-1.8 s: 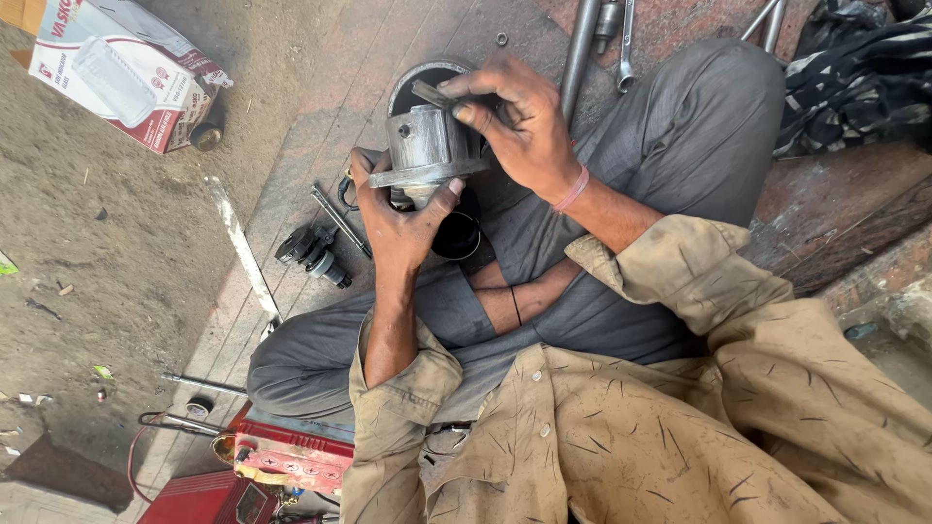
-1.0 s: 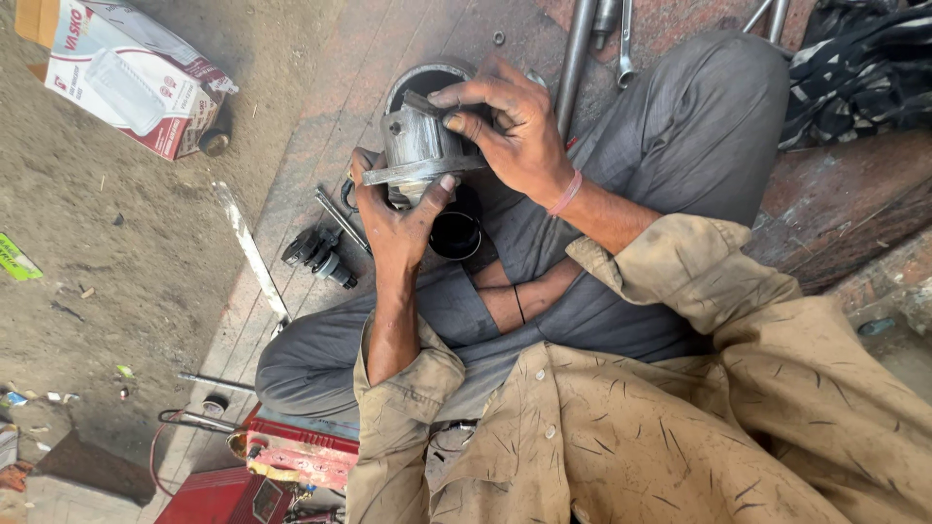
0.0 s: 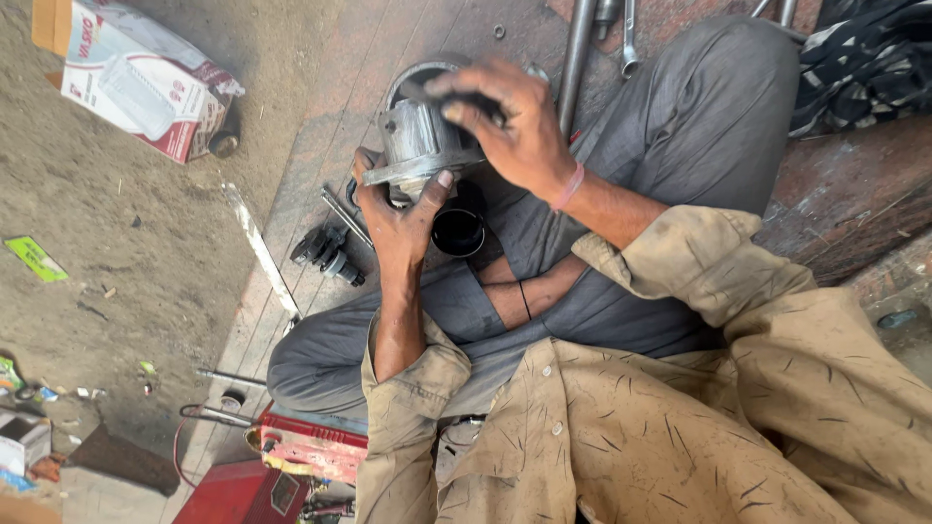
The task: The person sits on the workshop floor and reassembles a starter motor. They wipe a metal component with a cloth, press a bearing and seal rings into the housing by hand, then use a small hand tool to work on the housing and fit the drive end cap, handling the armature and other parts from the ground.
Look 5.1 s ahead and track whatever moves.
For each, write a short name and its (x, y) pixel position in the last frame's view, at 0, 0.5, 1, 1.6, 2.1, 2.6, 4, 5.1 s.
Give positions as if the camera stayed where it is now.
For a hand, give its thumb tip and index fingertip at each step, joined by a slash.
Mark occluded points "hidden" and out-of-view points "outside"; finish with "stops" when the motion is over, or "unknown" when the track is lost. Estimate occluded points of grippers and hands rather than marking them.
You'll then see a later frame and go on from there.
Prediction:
small flat dark hand tool: (419, 93) (429, 118) (446, 97) (448, 111) (452, 130) (424, 89) (382, 52) (445, 93)
left hand: (448, 177)/(414, 163) (447, 173)/(404, 159) (443, 172)/(398, 161) (444, 175)/(399, 161) (443, 175)/(398, 159) (443, 171)/(375, 151) (447, 169)/(400, 152) (464, 169)/(403, 161)
right hand: (448, 114)/(439, 101) (454, 123)/(445, 109) (474, 121)/(463, 107) (473, 130)/(462, 113) (470, 132)/(462, 114) (448, 114)/(444, 96) (407, 73)/(403, 56) (468, 107)/(446, 91)

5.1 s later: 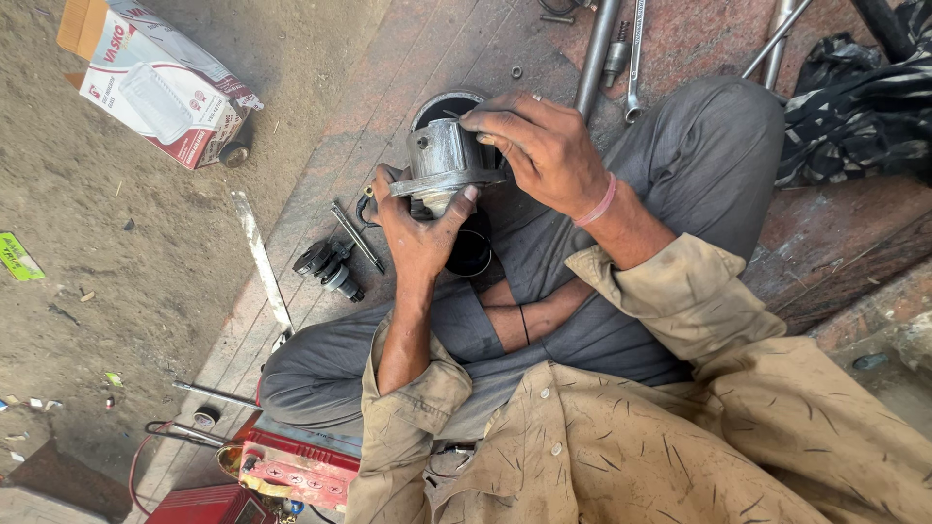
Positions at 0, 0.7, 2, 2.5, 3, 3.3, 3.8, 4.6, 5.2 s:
small flat dark hand tool: (466, 121) (466, 121) (477, 128) (471, 126) (525, 129) (538, 151) (543, 156) (520, 118) (452, 119)
right hand: (486, 136)/(468, 119) (501, 147)/(479, 137) (508, 154)/(493, 132) (500, 177)/(475, 154) (545, 156)/(532, 140) (585, 157)/(563, 146) (594, 159)/(573, 150) (505, 104)/(505, 96) (469, 122)/(461, 108)

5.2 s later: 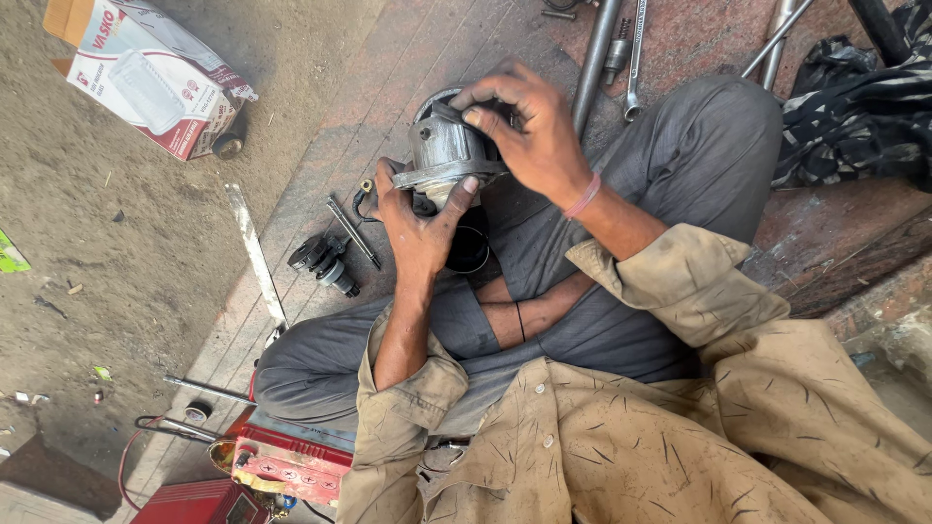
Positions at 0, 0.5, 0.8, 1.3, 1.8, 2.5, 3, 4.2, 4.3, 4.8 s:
silver starter motor housing: (447, 153) (445, 156) (442, 152) (447, 149) (447, 153) (458, 145) (458, 196) (478, 210) stops
small flat dark hand tool: (451, 114) (456, 124) (443, 121) (479, 145) hidden hidden hidden hidden hidden hidden
armature with brush holder and cable: hidden hidden hidden hidden (378, 196) (378, 196) (378, 196) (415, 195) (415, 198) (387, 221)
left hand: (474, 183)/(419, 168) (471, 183)/(417, 166) (471, 181)/(419, 172) (477, 173)/(420, 169) (483, 173)/(425, 136) (499, 158)/(436, 91) (516, 184)/(365, 84) (427, 218)/(387, 149) (425, 214)/(369, 150) (425, 236)/(367, 210)
right hand: (468, 117)/(460, 103) (467, 128)/(463, 79) (466, 129)/(441, 80) (496, 154)/(496, 132) (574, 83)/(580, 72) (570, 52)/outside (457, 96)/outside (502, 159)/(550, 80) (511, 167)/(542, 133) (499, 204)/(505, 192)

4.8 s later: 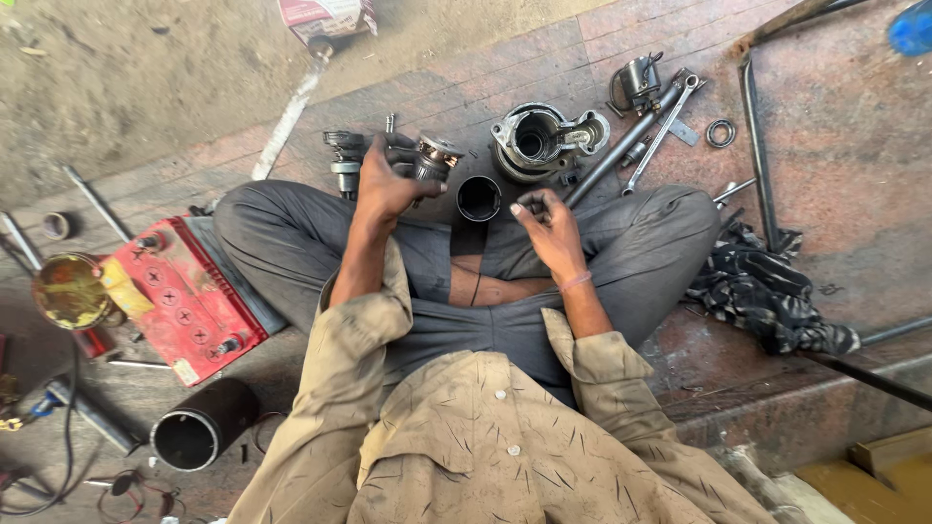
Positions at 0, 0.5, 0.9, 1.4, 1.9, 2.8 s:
armature with brush holder and cable: (422, 160) (466, 212) (500, 229) (514, 219) (534, 210) (541, 186)
left hand: (446, 186)/(412, 143) (436, 187)/(463, 199) (466, 186)/(486, 230) (481, 165)/(492, 220) (459, 194)/(438, 182) (466, 175)/(445, 179)
right hand: (509, 203)/(516, 200) (514, 223)/(511, 180) (495, 265)/(496, 206) (500, 241)/(514, 203) (526, 196)/(528, 179) (550, 168)/(545, 158)

